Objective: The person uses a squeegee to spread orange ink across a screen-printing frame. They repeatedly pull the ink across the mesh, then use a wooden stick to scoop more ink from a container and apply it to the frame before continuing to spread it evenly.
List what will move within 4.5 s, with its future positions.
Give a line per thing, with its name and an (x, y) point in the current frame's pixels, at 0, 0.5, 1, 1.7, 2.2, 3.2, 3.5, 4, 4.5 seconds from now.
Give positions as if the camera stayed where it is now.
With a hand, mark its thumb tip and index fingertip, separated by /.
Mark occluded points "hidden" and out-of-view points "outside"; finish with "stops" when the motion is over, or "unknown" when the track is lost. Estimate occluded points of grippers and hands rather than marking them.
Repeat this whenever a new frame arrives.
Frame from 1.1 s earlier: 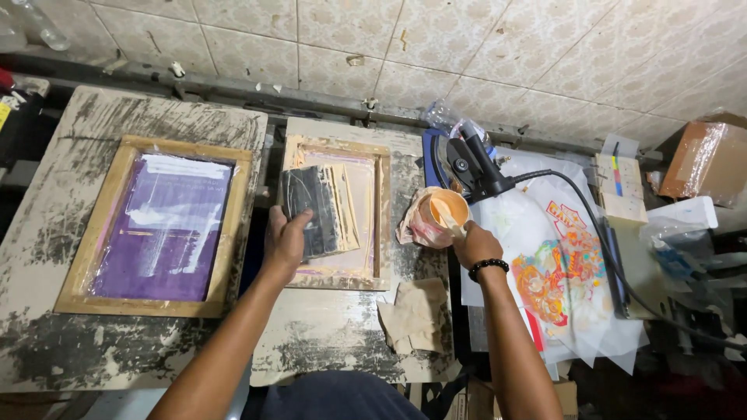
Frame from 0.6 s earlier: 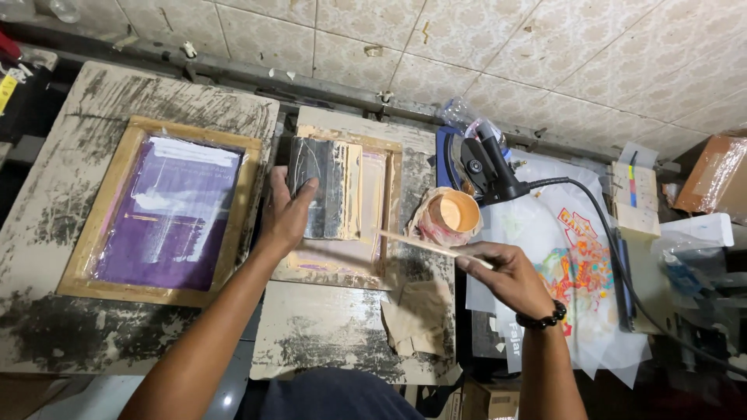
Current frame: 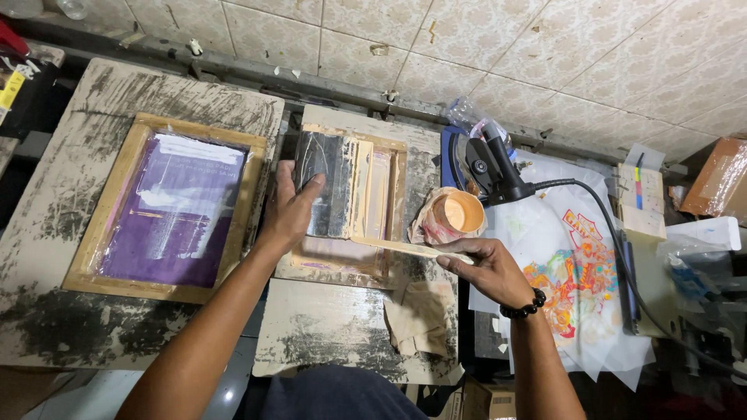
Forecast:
black-handled squeegee: (333, 187) (335, 192) (329, 199) (326, 218) (314, 236) (292, 223) (285, 214) (310, 214) (323, 226)
wooden ink stick: (411, 249) (411, 247) (409, 238) (414, 202) (393, 187) (357, 190) (377, 222) (367, 256) (366, 260)
left hand: (322, 178)/(304, 171) (316, 184)/(307, 176) (312, 190)/(303, 179) (309, 205)/(287, 184) (304, 224)/(282, 207) (273, 212)/(259, 197) (269, 204)/(262, 198) (288, 208)/(292, 209) (304, 216)/(298, 211)
right hand: (439, 262)/(432, 253) (436, 261)/(434, 253) (435, 250)/(433, 240) (437, 212)/(436, 201) (407, 208)/(421, 206) (361, 212)/(367, 214) (380, 258)/(385, 241) (404, 265)/(400, 280) (398, 266)/(400, 286)

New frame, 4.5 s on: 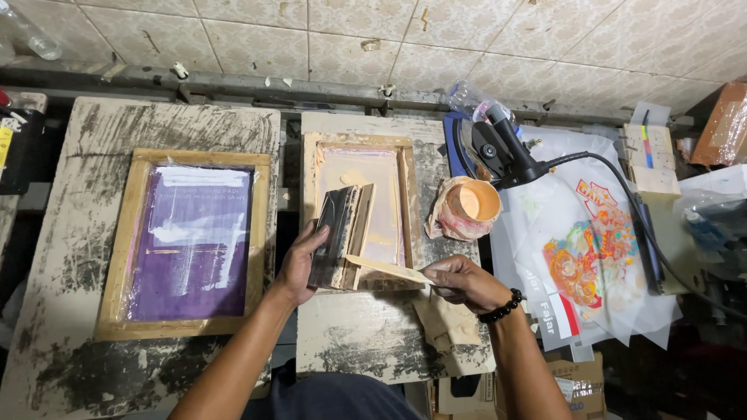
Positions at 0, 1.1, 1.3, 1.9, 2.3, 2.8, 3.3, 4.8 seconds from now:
black-handled squeegee: (341, 237) (317, 254) (318, 252) (313, 247) (308, 245) (300, 242) (304, 239) (372, 253)
wooden ink stick: (394, 271) (403, 200) (397, 199) (386, 206) (392, 225) (351, 206) (361, 222) (474, 217)
left hand: (322, 232)/(313, 225) (306, 245)/(312, 230) (305, 243)/(310, 228) (296, 242)/(299, 223) (291, 242)/(293, 225) (292, 231)/(284, 223) (289, 230)/(287, 220) (369, 279)/(384, 280)
right hand: (428, 272)/(433, 292) (415, 226)/(415, 218) (396, 234)/(396, 211) (389, 248)/(388, 226) (408, 267)/(406, 245) (372, 242)/(362, 218) (386, 265)/(372, 243) (373, 263)/(371, 265)

